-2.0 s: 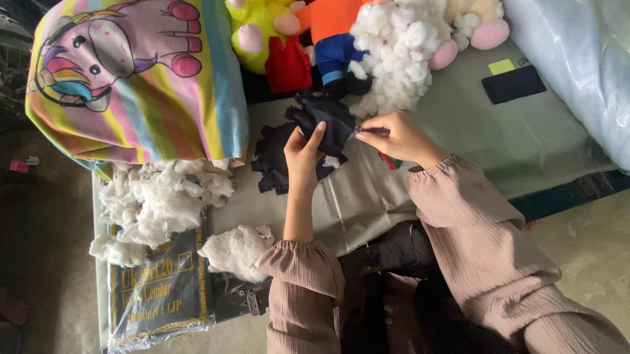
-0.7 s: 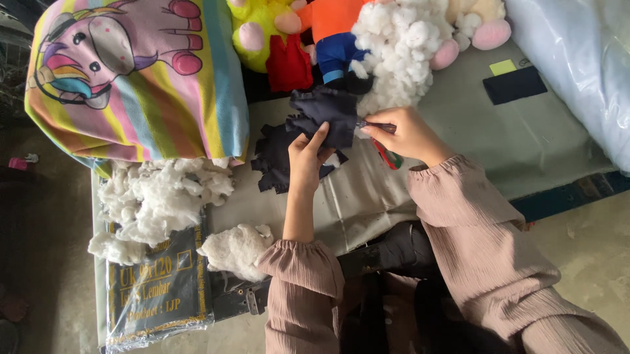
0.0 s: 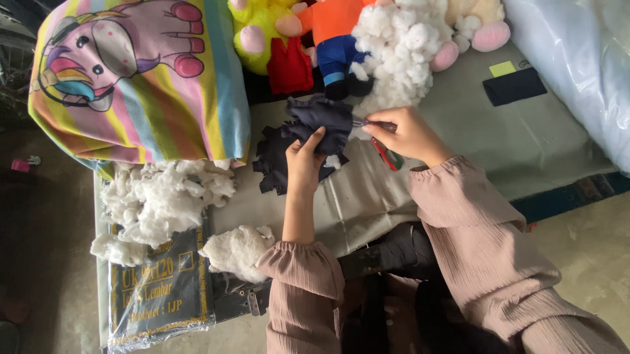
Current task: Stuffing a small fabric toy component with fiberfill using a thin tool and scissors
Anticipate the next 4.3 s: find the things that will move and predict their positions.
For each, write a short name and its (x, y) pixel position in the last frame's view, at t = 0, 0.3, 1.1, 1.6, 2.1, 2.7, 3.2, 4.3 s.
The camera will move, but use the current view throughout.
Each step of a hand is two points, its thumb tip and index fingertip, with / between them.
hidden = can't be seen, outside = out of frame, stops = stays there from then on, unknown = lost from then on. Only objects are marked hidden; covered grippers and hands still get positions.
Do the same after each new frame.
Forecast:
dark navy fabric toy piece: (323, 121) (321, 123) (322, 133) (312, 132) (326, 140) (331, 140) (331, 138) (310, 129)
left hand: (321, 129)/(323, 134) (326, 128)/(324, 136) (324, 125)/(316, 119) (310, 119)/(301, 120) (328, 131)/(319, 130) (338, 130)/(329, 130) (333, 129)/(325, 128) (301, 121)/(304, 120)

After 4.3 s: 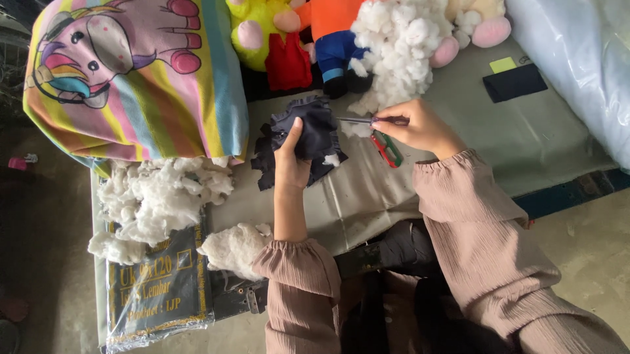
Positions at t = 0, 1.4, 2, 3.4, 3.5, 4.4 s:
dark navy fabric toy piece: (309, 127) (328, 135) (305, 126) (336, 124) (331, 115) (327, 118)
thin purple-handled scissors: (372, 120) (364, 129) (372, 134) (374, 143) stops
left hand: (300, 118)/(303, 118) (330, 128)/(322, 129) (305, 115)/(288, 116) (334, 139)/(328, 116) (331, 126)/(322, 119) (291, 129)/(316, 115)
right hand: (374, 126)/(371, 122) (367, 136)/(362, 133) (375, 140)/(378, 136) (372, 104)/(369, 115) (361, 118)/(358, 115) (355, 132)/(350, 126)

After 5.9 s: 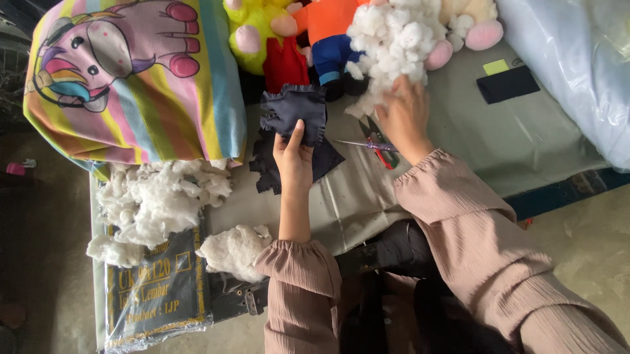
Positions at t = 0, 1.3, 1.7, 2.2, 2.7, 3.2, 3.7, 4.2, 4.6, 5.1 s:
dark navy fabric toy piece: (295, 112) (299, 112) (301, 111) (301, 112) (301, 111) (316, 116) (315, 122) (328, 122) (330, 116) (333, 113)
small white fiberfill tuft: (354, 70) hidden (355, 63) (362, 106) (367, 96) (368, 124) (362, 132) (354, 130) stops
left hand: (299, 124)/(292, 115) (302, 124)/(297, 116) (304, 123)/(300, 117) (305, 123)/(299, 114) (305, 121)/(299, 113) (318, 123)/(312, 116) (316, 122)/(277, 121) (342, 130)/(317, 111) (333, 136)/(332, 129) (327, 131)/(328, 129)
right hand: (378, 108)/(384, 100) (357, 76)/(356, 52) (362, 85)/(353, 75) (351, 111)/(358, 103) (362, 103)/(357, 96) (355, 96)/(354, 112) (349, 115)/(344, 117) (342, 117)/(350, 124) (340, 115)/(344, 122) (339, 128)/(329, 124)

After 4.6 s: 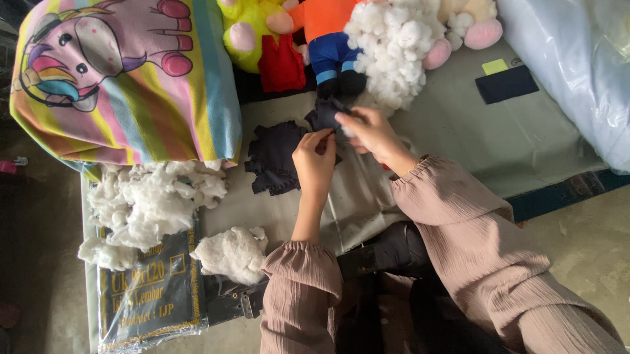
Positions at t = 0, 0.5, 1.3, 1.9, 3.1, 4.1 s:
dark navy fabric toy piece: (327, 116) (330, 113) (336, 109) (324, 117) (310, 105) (313, 117)
small white fiberfill tuft: (349, 130) (348, 134) (337, 127) (361, 110) hidden hidden
left hand: (330, 136)/(329, 129) (325, 131)/(325, 129) (325, 133)/(327, 125) (332, 132)/(333, 128) (328, 129)/(328, 125) (315, 127)/(307, 131)
right hand: (337, 115)/(342, 122) (337, 129)/(326, 124) (334, 129)/(332, 123) (343, 125)/(347, 122) (329, 143)/(329, 137) (324, 132)/(328, 123)

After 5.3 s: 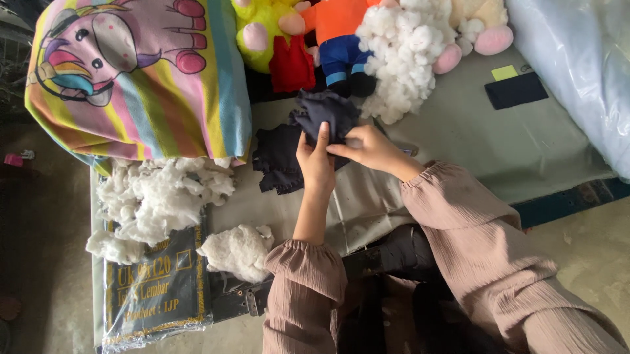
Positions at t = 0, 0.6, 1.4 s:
dark navy fabric toy piece: (327, 116) (314, 122) (325, 122)
left hand: (325, 121)/(321, 118) (300, 118)/(315, 120) (313, 122)/(329, 113)
right hand: (326, 152)/(330, 146) (355, 125)/(361, 111) (347, 132)/(356, 120)

